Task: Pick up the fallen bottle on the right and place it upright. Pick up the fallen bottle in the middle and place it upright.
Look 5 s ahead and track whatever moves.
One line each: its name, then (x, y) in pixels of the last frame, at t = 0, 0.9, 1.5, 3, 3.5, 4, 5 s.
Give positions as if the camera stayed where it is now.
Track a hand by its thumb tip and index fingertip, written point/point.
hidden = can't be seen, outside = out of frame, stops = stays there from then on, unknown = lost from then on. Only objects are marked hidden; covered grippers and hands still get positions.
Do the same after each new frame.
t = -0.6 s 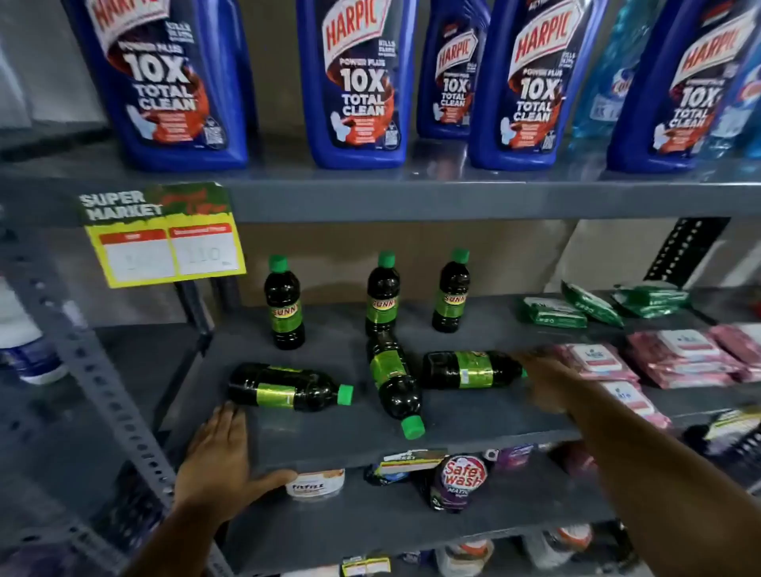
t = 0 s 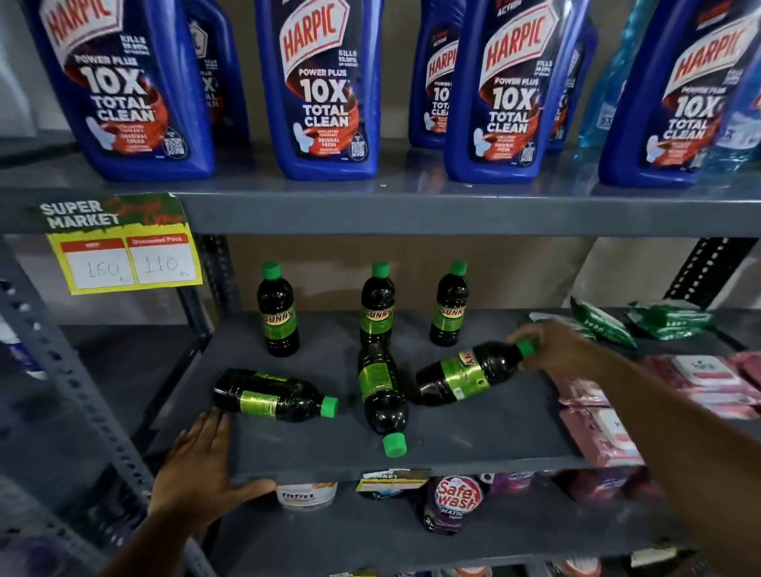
dark Sunny bottle with green cap: (472, 372) (458, 355) (459, 352) (464, 345) (469, 353) stops
dark Sunny bottle with green cap: (382, 395) (382, 395) (382, 395) (382, 395) (382, 395) (378, 387) (377, 347)
right hand: (526, 372)/(510, 351) (462, 322)/(457, 294) (384, 467)/(379, 425) (441, 366)/(479, 339) (449, 378)/(477, 344) (382, 444)/(384, 409) (366, 346)/(376, 288)

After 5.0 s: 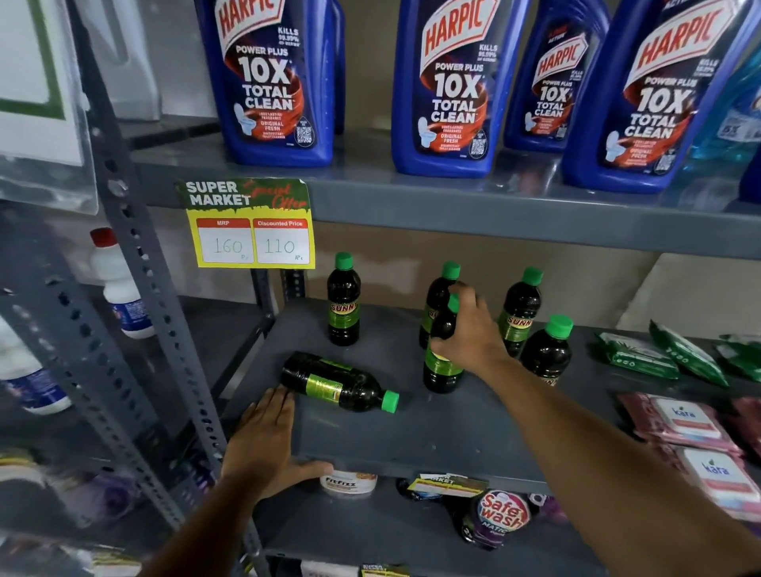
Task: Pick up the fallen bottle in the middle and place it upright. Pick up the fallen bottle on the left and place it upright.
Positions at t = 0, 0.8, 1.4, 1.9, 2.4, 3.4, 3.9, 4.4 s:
dark Sunny bottle with green cap: (444, 349) (442, 351) (442, 351) (442, 351) (442, 351) (449, 355) (453, 396) (452, 402)
dark Sunny bottle with green cap: (337, 383) (334, 385) (326, 348) (329, 348) (328, 361) (311, 398) stops
right hand: (433, 346)/(449, 289) (378, 410)/(379, 378) (299, 321)/(324, 288) (317, 389)/(340, 356) (322, 404)/(336, 367) (428, 391)/(464, 354) (421, 437)/(457, 413) (513, 384)/(584, 381)

